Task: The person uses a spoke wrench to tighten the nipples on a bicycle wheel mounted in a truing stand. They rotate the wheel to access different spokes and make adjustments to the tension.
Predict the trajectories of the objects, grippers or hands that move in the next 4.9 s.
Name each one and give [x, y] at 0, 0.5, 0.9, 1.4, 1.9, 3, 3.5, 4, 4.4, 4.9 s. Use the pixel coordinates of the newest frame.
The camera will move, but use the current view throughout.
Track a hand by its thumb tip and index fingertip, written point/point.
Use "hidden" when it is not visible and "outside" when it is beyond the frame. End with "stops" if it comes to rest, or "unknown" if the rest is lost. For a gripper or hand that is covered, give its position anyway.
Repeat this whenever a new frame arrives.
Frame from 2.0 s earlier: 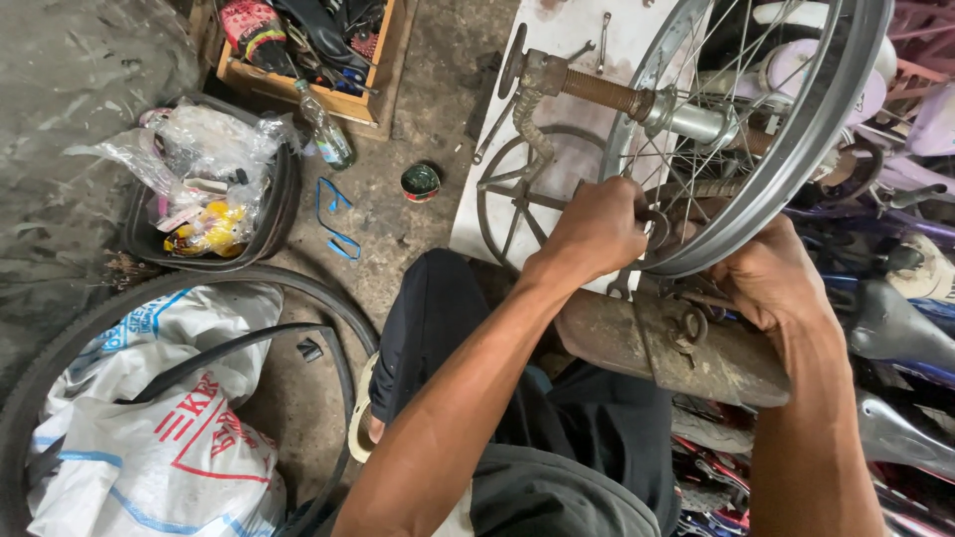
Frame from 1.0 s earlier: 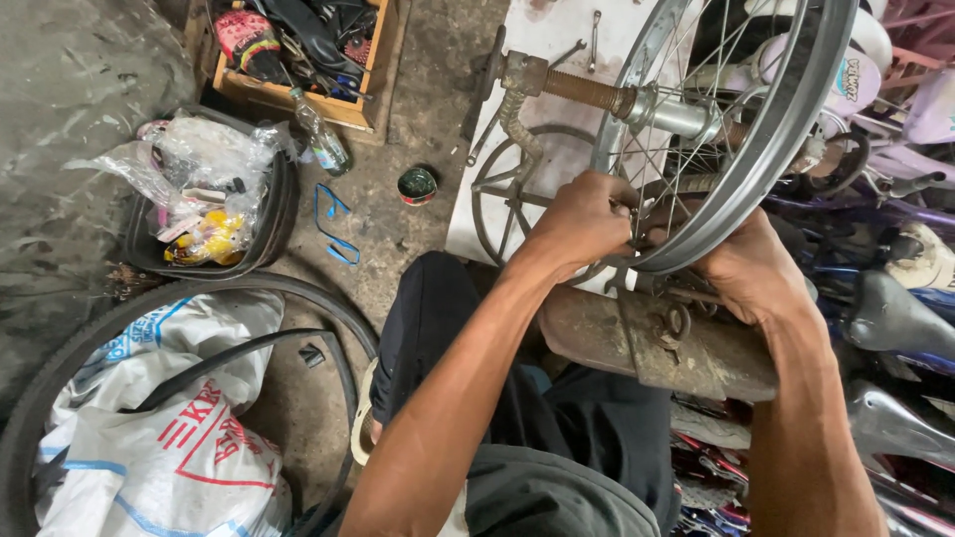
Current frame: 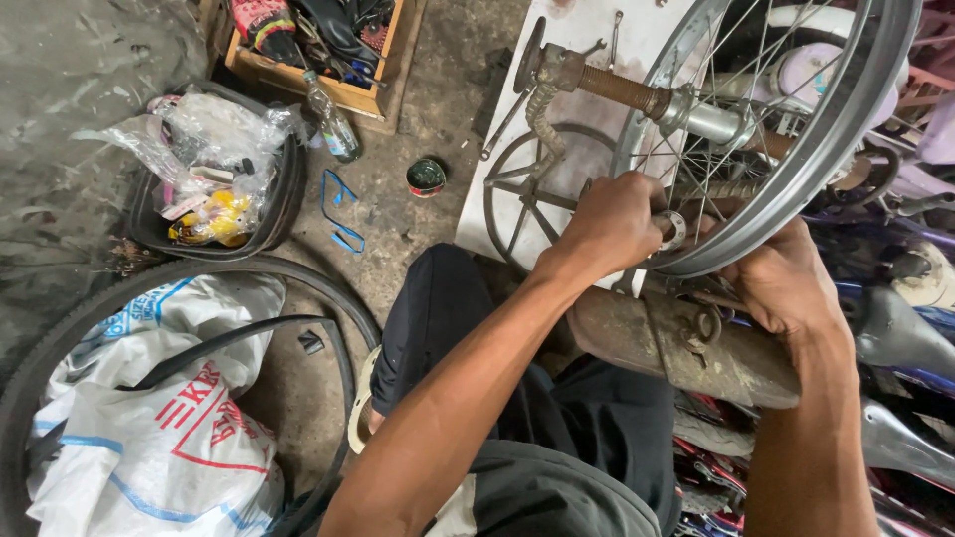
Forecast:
left hand: [658, 225]/[662, 213] [662, 230]/[656, 220] [647, 240]/[649, 222] [675, 238]/[679, 240] [672, 233]/[676, 234] [691, 217]/[646, 231] [674, 224]/[666, 209] [684, 218]/[683, 193] [665, 247]/[688, 204] [646, 244]/[663, 210]
right hand: [709, 222]/[700, 216] [703, 242]/[698, 215] [677, 244]/[682, 233] [675, 239]/[684, 231] [667, 246]/[699, 255] [690, 231]/[681, 231] [700, 234]/[688, 221] [711, 222]/[717, 194] [717, 216]/[699, 201] [712, 210]/[703, 194]

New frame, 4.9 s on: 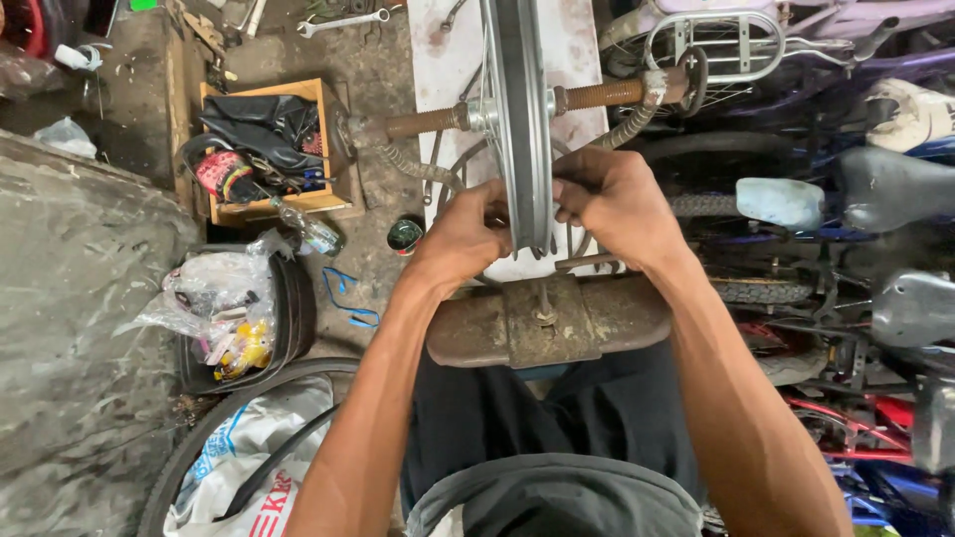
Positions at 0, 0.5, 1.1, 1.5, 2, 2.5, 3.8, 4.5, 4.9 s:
silver spoked bicycle wheel: [516, 107] [509, 106] [504, 107] [512, 106] [511, 109] [512, 110] [534, 113] [538, 118] [545, 115]
round metal spoke wrench: hidden hidden hidden hidden hidden hidden [527, 249] [541, 214] [543, 220]
left hand: [525, 238]/[531, 200] [531, 239]/[532, 202] [504, 213]/[515, 192] [517, 241]/[532, 232] [528, 241]/[534, 230] [525, 223]/[529, 218] [543, 240]/[520, 211] [521, 194]/[523, 200] [532, 208]/[529, 213]
right hand: [552, 188]/[544, 177] [554, 186]/[544, 175] [536, 211]/[539, 199] [539, 219]/[538, 198] [540, 219]/[544, 204] [545, 223]/[547, 204] [556, 217]/[552, 219] [546, 219]/[542, 205] [555, 217]/[550, 203]

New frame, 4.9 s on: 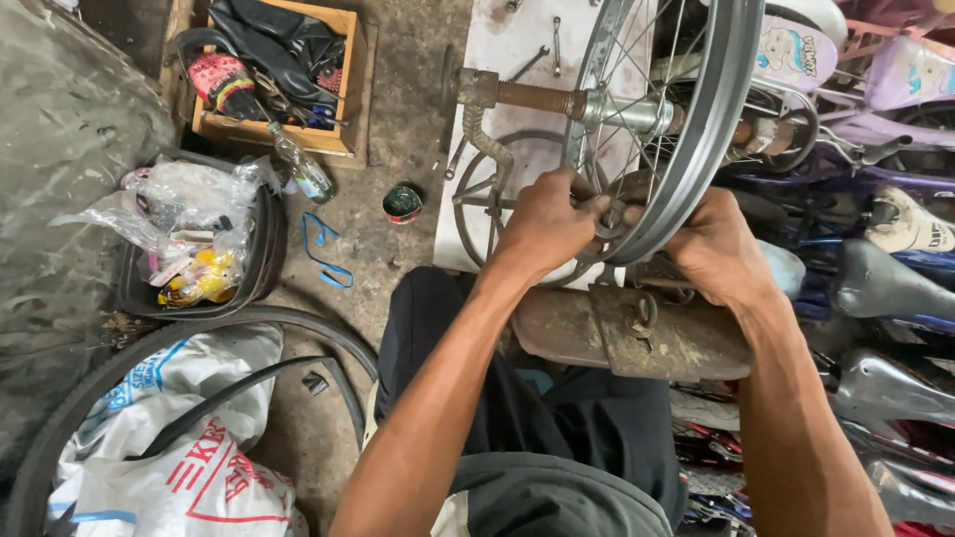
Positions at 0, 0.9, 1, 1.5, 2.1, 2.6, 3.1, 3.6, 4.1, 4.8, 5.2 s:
left hand: [605, 204]/[595, 209] [599, 228]/[603, 220] [600, 227]/[603, 218] [606, 192]/[599, 185] [577, 205]/[584, 185] [609, 232]/[602, 227] [626, 230]/[612, 232] [607, 227]/[609, 225] [602, 233]/[618, 213] [581, 242]/[580, 189] [607, 217]/[609, 213]
right hand: [631, 219]/[625, 204] [631, 216]/[625, 201] [629, 226]/[629, 214] [622, 232]/[624, 212] [635, 209]/[647, 208] [637, 229]/[654, 221] [639, 214]/[637, 203] [649, 231]/[649, 215] [628, 243]/[627, 236] [645, 216]/[662, 220] [643, 220]/[659, 226]

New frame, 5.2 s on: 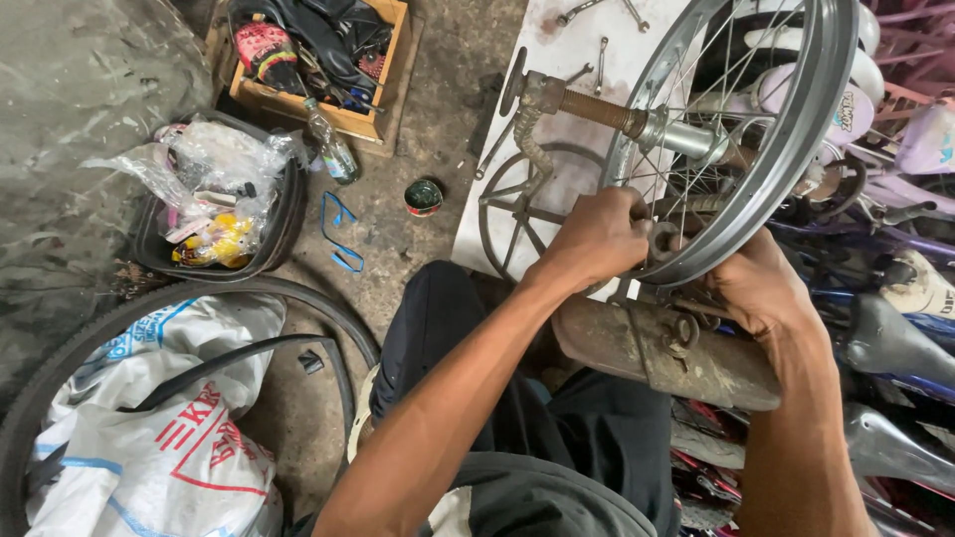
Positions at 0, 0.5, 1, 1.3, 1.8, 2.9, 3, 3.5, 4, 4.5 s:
left hand: [645, 234]/[645, 231] [655, 226]/[645, 233] [637, 240]/[637, 235] [637, 224]/[635, 233] [656, 227]/[652, 239] [630, 246]/[631, 252] [630, 246]/[634, 243] [673, 241]/[654, 242] [661, 244]/[650, 234] [650, 234]/[653, 233]
right hand: [679, 241]/[691, 250] [672, 246]/[679, 234] [676, 233]/[680, 218] [660, 245]/[670, 248] [663, 243]/[668, 240] [688, 234]/[695, 247] [675, 238]/[692, 252] [684, 235]/[688, 238] [700, 257]/[691, 248] [699, 270]/[690, 260]

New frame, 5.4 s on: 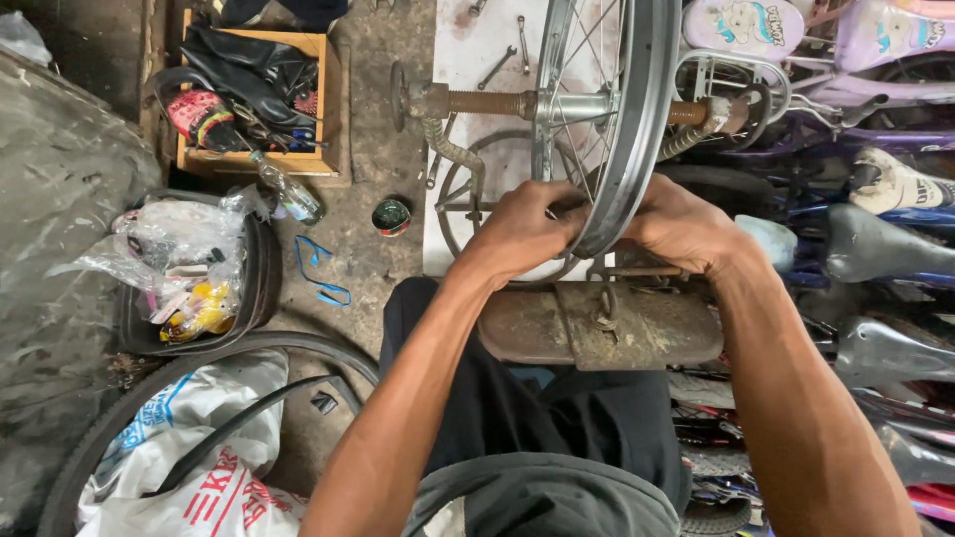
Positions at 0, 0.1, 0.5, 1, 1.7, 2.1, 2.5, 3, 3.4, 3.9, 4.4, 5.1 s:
round metal spoke wrench: hidden hidden hidden [570, 241] [571, 232] [572, 218] [568, 220] [568, 222] [564, 226] [559, 215] [564, 226] [564, 225]
left hand: [598, 221]/[593, 211] [596, 220]/[591, 215] [601, 219]/[571, 222] [596, 213]/[572, 214] [581, 223]/[559, 193] [559, 188]/[548, 189] [563, 198]/[550, 196] [562, 212]/[548, 199] [555, 213]/[554, 201] [553, 194]/[541, 187] [560, 215]/[546, 212] [566, 226]/[554, 203]
right hand: [599, 235]/[587, 210] [600, 230]/[586, 218] [611, 225]/[596, 216] [622, 205]/[606, 201] [608, 213]/[608, 198] [604, 229]/[593, 209] [594, 226]/[577, 202] [601, 230]/[581, 205] [594, 234]/[582, 208] [599, 229]/[588, 203] [597, 225]/[587, 207] [596, 236]/[578, 206]

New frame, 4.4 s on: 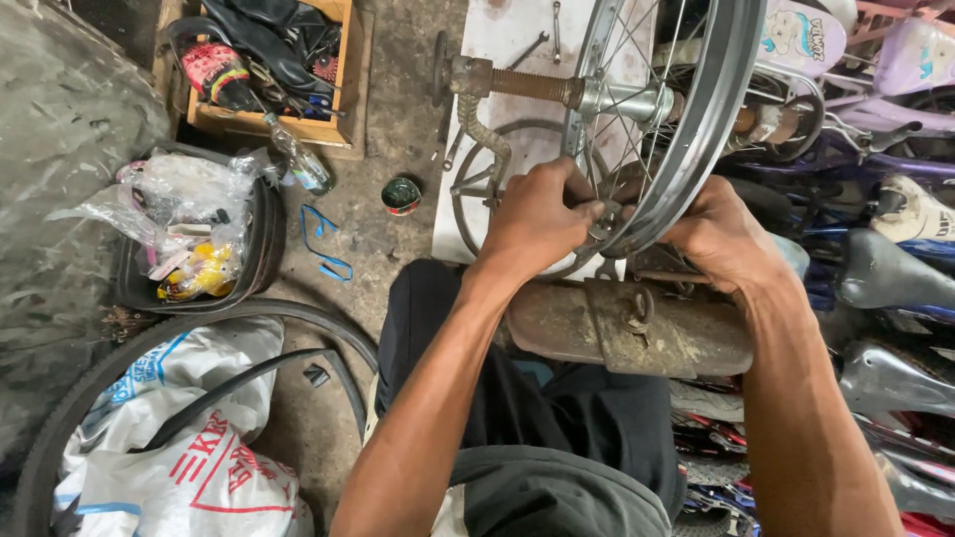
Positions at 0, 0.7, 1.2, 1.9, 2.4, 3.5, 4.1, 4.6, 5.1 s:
left hand: [600, 209]/[585, 205] [605, 222]/[594, 197] [604, 218]/[597, 205] [585, 218]/[594, 188] [596, 213]/[590, 204] [601, 212]/[600, 202] [599, 216]/[597, 201] [604, 223]/[602, 218] [625, 223]/[603, 219]
right hand: [636, 224]/[626, 204] [635, 235]/[619, 202] [630, 221]/[633, 208] [634, 228]/[621, 202] [629, 224]/[619, 210] [625, 217]/[630, 213] [629, 221]/[634, 208] [632, 217]/[638, 213] [632, 222]/[644, 226]

